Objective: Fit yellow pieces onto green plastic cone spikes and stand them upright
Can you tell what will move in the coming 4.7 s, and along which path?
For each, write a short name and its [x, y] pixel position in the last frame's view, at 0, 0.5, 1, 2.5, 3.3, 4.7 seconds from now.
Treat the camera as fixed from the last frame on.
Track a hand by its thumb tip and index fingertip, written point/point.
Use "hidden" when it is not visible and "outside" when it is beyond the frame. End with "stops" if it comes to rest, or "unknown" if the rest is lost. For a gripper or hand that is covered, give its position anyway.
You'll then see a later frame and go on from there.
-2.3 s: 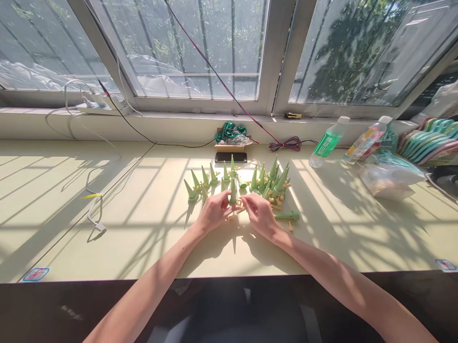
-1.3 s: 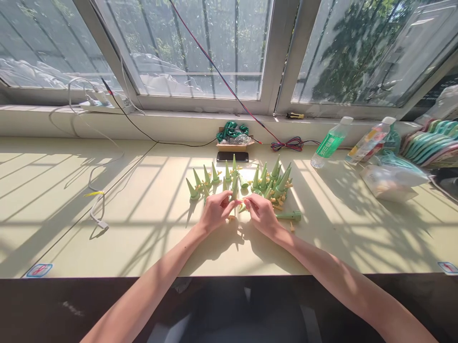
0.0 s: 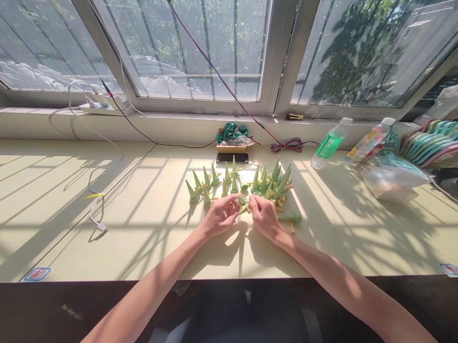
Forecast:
left hand: [239, 208]/[245, 200] [238, 197]/[232, 214] [241, 207]/[232, 215] [242, 207]/[244, 208] [238, 195]/[236, 208] [238, 197]/[238, 207]

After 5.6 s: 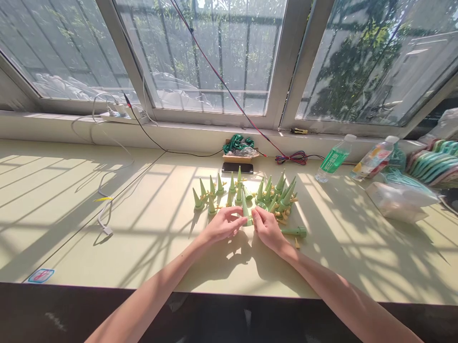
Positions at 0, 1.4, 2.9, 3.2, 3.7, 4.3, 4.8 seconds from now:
left hand: [250, 219]/[246, 221] [248, 211]/[242, 220] [242, 204]/[240, 222] [247, 210]/[242, 219] [250, 219]/[246, 216] stops

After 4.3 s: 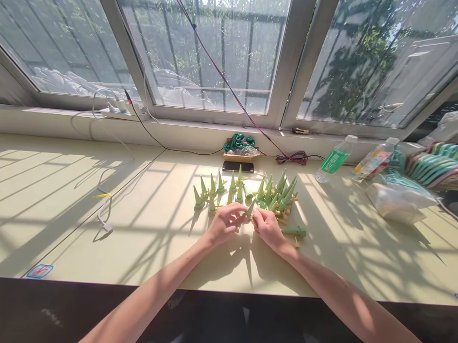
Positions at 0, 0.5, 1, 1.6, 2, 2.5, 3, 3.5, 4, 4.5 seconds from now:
green plastic cone spike: [250, 211] [247, 212] [246, 213] [240, 197] [236, 206] stops
left hand: [249, 216]/[250, 216] [250, 215]/[248, 217] [249, 217]/[246, 218] [243, 207]/[241, 207] [239, 213]/[236, 214] [241, 214]/[239, 210] [242, 214]/[240, 211] [243, 212]/[238, 211] [240, 209]/[240, 211] [245, 209]/[243, 209]
right hand: [252, 209]/[259, 224] [252, 213]/[259, 226] [250, 217]/[260, 229] [255, 208]/[251, 213] [252, 216]/[246, 211] [247, 219]/[245, 208] [247, 218]/[244, 210] [248, 215]/[243, 217] [254, 208]/[248, 209] [253, 208]/[249, 209]

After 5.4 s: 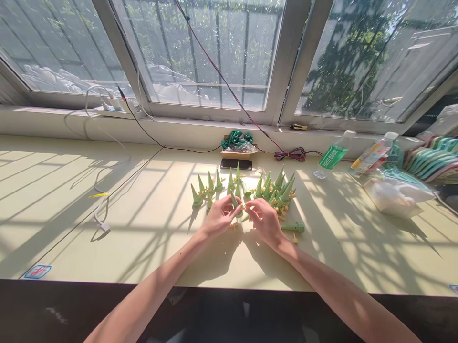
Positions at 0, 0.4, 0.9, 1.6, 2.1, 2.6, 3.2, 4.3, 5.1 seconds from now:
small yellow plastic piece: [243, 207] [243, 207] [242, 207] [243, 208] [242, 208] [243, 209] [244, 210] [243, 212] [233, 207]
left hand: [245, 207]/[243, 206] [246, 209]/[244, 207] [243, 208]/[242, 208] [242, 211]/[243, 210] [242, 210]/[243, 209] [242, 213]/[244, 211] [244, 214]/[244, 212] [239, 213]/[241, 214] [234, 206]/[231, 207]
right hand: [246, 208]/[244, 209] [247, 208]/[246, 213] [246, 209]/[245, 209] [245, 210]/[244, 212] [245, 210]/[245, 210] [247, 209]/[252, 222] [247, 210]/[250, 220] [247, 210]/[249, 219] [250, 210]/[243, 207]

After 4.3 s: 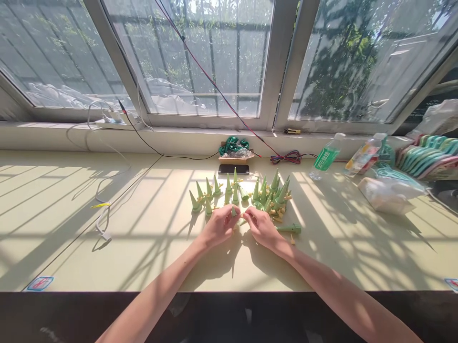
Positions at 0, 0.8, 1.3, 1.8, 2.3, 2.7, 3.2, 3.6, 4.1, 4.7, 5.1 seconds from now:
green plastic cone spike: [233, 212] [229, 209] [228, 204] stops
green plastic cone spike: [243, 221] [243, 221] [243, 221] [242, 216] [241, 211] [240, 214] [227, 209] [226, 210] [229, 215] [230, 217] [231, 219]
small yellow plastic piece: [241, 215] [232, 211] [233, 216] hidden hidden hidden hidden hidden hidden hidden hidden
small yellow plastic piece: hidden hidden hidden hidden hidden hidden hidden [235, 226] [241, 212] [239, 216] [239, 218]
left hand: [238, 217]/[239, 218] [232, 210]/[230, 211] [223, 209]/[222, 203] [234, 223]/[240, 221] [232, 221]/[236, 218] [238, 222]/[240, 213] [232, 215]/[230, 217] [231, 214]/[231, 215] [234, 220]/[235, 217] [234, 221]/[238, 216] [236, 222]/[239, 217]
right hand: [245, 214]/[247, 223] [248, 213]/[242, 211] [253, 221]/[241, 220] [247, 222]/[240, 222] [249, 215]/[238, 215] [248, 213]/[243, 213] [237, 224]/[235, 224] [237, 229]/[235, 231] [246, 213]/[242, 216] [242, 218]/[239, 220] [242, 218]/[239, 221]

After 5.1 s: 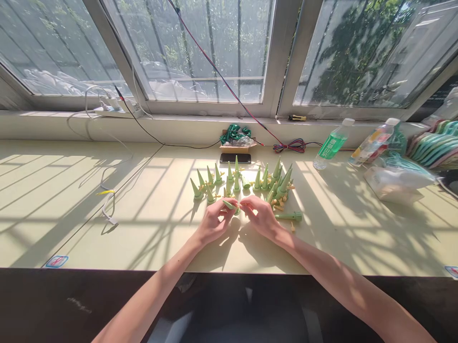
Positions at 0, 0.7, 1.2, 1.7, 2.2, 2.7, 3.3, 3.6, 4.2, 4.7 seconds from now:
green plastic cone spike: [231, 207] [232, 208] [229, 204] [233, 208] [238, 205] [238, 215] [242, 201] [236, 211] [239, 204] [238, 210]
small yellow plastic piece: [239, 206] [240, 207] [236, 206] [239, 206] [243, 202] [243, 205] [249, 200] [243, 208] stops
left hand: [236, 210]/[239, 205] [236, 212]/[240, 208] [235, 208]/[237, 204] [234, 217]/[240, 208] [234, 203]/[232, 217] [240, 210]/[235, 213] [234, 205]/[236, 214] [233, 203]/[239, 220] [240, 212]/[244, 205] [237, 205]/[236, 223]
right hand: [242, 205]/[239, 209] [241, 205]/[245, 214] [239, 207]/[240, 210] [242, 204]/[252, 217] [247, 200]/[246, 206] [245, 202]/[247, 212] [251, 198]/[249, 207] [246, 205]/[246, 212] [245, 199]/[253, 214] [245, 205]/[246, 211]

